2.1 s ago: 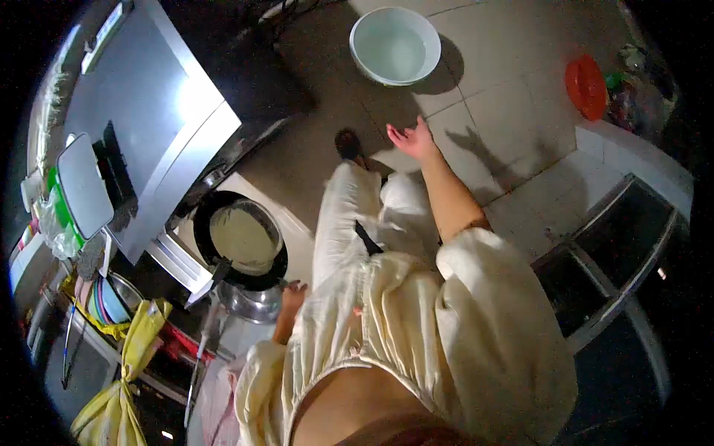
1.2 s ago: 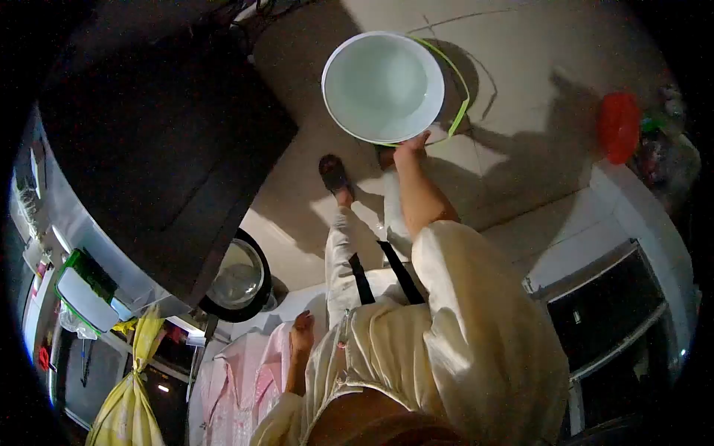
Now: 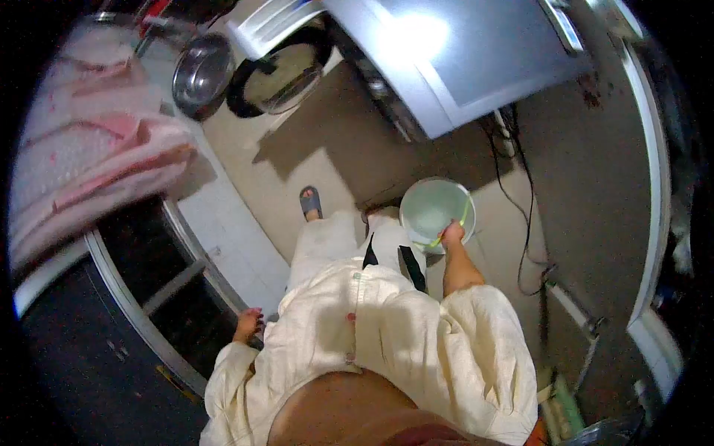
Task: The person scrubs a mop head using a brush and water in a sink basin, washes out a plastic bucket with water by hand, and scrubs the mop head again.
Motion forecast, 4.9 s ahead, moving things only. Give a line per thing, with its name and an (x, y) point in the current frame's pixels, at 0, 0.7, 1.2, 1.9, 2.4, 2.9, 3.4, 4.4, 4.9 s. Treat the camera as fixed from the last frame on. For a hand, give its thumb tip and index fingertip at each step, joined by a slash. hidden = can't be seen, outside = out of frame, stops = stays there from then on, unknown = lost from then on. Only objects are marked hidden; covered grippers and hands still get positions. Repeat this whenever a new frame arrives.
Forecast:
white bucket with green handle: (437, 214) (334, 192) (235, 170) (207, 131) (207, 86) (204, 59) (213, 26) outside outside
left hand: (261, 316)/(264, 315) (243, 278)/(247, 274) unknown
right hand: (454, 215)/(450, 219) (318, 194)/(332, 201) (231, 177)/(238, 178) (199, 127)/(201, 132) (201, 75)/(200, 78) (201, 47)/(200, 51) (206, 17)/(205, 19) outside outside

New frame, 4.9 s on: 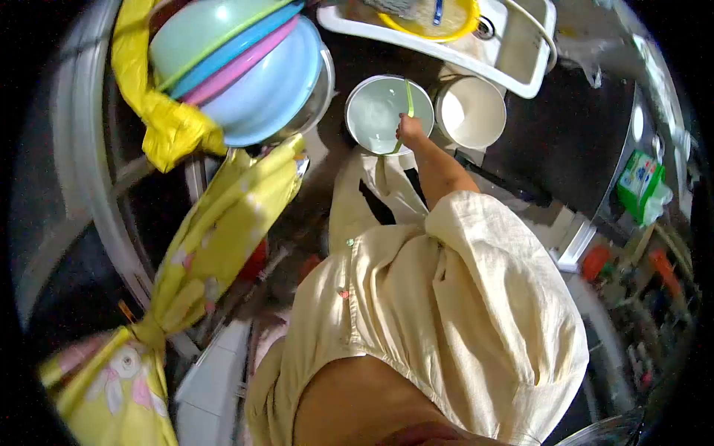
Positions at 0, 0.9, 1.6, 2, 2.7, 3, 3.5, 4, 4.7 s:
white bucket with green handle: (389, 115) (408, 124) stops
small white plastic tub: hidden hidden hidden hidden (474, 127) (407, 118) (405, 122) (401, 124) (403, 133)
left hand: (315, 252)/(315, 246) (344, 189)/(341, 182) (428, 58)/(438, 29) (409, 49)/(430, 34) (413, 47)/(427, 38) (409, 51)/(428, 38) (406, 51)/(429, 39) (409, 53)/(430, 39) (413, 51)/(431, 39)
right hand: (398, 115)/(399, 121) (454, 152)/(458, 152) (568, 99)/(565, 97) unknown

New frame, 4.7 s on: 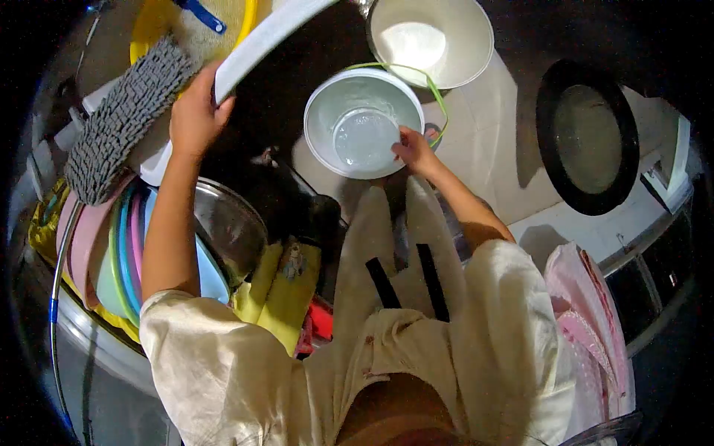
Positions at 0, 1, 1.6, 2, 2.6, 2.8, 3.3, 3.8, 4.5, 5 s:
white bucket with green handle: (364, 120) (364, 120) (364, 120) (364, 120) (364, 120) (364, 120) (365, 125) (371, 124) (473, 149) (510, 135)
small white plastic tub: (365, 139) (386, 127) (386, 116) hidden hidden hidden hidden hidden hidden hidden
left hand: (230, 93)/(222, 60) (229, 97)/(223, 62) (226, 103)/(219, 68) (223, 107)/(211, 71) (221, 105)/(213, 72) (224, 104)/(218, 67) (229, 100)/(221, 64) (230, 96)/(223, 60) (228, 100)/(220, 62) (228, 101)/(221, 57)
right hand: (392, 145)/(391, 142) (422, 109)/(439, 121) (428, 118)/(425, 129) unknown

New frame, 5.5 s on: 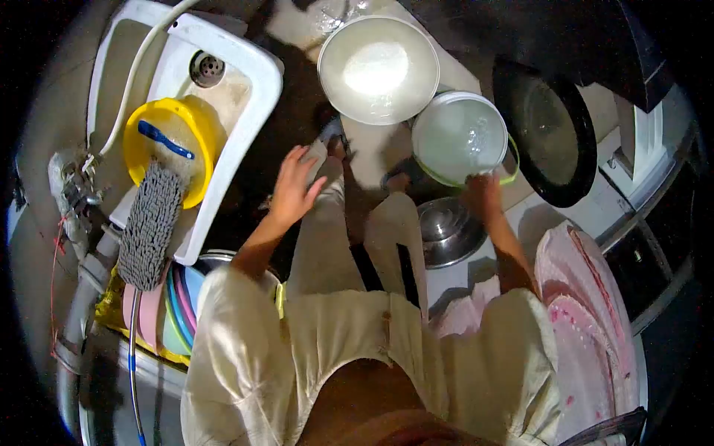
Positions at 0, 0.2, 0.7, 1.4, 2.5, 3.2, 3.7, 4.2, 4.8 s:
large white bucket with green label: (378, 70) (378, 69) (376, 75) (423, 203) (119, 282) (118, 296) (124, 289) (126, 304) (112, 305)
left hand: (322, 179)/(311, 153) (347, 108)/(330, 104) (340, 116)/(339, 113) (342, 311)/(329, 270) (137, 391)/(114, 355) (138, 403)/(102, 355) (136, 398)/(109, 354) (131, 396)/(106, 357) (123, 395)/(95, 355)
right hand: (470, 185)/(467, 182) (456, 209)/(454, 194) (431, 215)/(437, 200) (515, 277)/(550, 249) unknown

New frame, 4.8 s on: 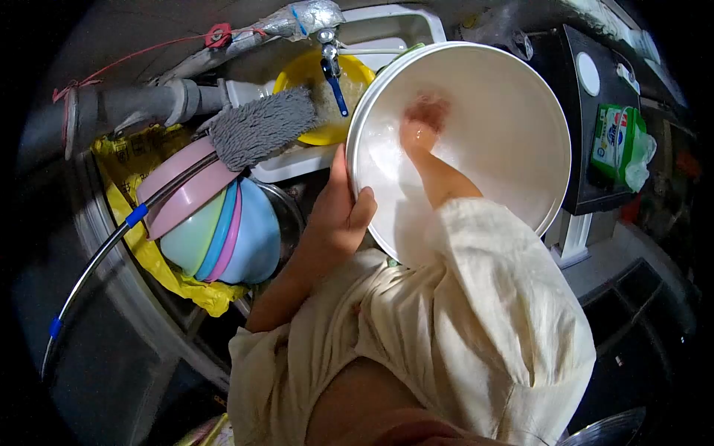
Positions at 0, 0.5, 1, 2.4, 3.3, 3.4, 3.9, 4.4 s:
large white bucket with green label: (457, 152) (455, 175) (457, 185) (441, 196) (471, 192) (474, 187) (475, 160) (459, 165)
left hand: (369, 192)/(348, 140) (363, 198)/(339, 144) (372, 206)/(341, 150) (373, 192)/(357, 143) (389, 192)/(374, 139) (386, 187)/(372, 134) (388, 179)/(368, 123) (382, 188)/(365, 126)
right hand: (396, 121)/(403, 107) (480, 65)/(444, 52) (457, 46)/(414, 46) (399, 224)/(406, 209) (383, 172)/(363, 166) (386, 166)/(376, 149) (435, 129)/(439, 107) (422, 112)/(427, 104)

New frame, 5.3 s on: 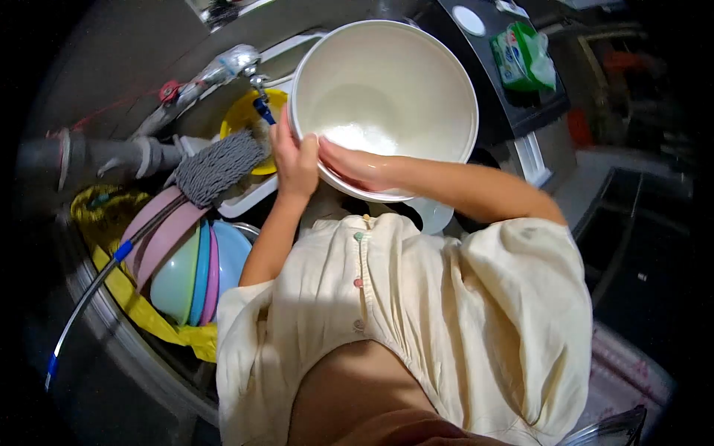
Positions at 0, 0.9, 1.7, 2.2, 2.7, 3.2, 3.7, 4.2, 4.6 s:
large white bucket with green label: (384, 110) (394, 124) (396, 109) (410, 116) (405, 101) (399, 95) (397, 113) (383, 143) (403, 185)
left hand: (313, 135)/(292, 106) (321, 133)/(304, 102) (334, 110)/(326, 94) (387, 116)/(361, 107) (381, 106)/(367, 97) (379, 107)/(369, 101) (375, 109)/(365, 101) (320, 149)/(317, 117) (348, 216)/(327, 186)
right hand: (326, 132)/(311, 150) (476, 107)/(475, 107) (478, 76)/(466, 84) (428, 56)/(426, 65) (389, 40)/(390, 49) (353, 48)/(358, 55) (373, 67)/(372, 72) (482, 118)/(467, 130) (481, 156)/(467, 162)

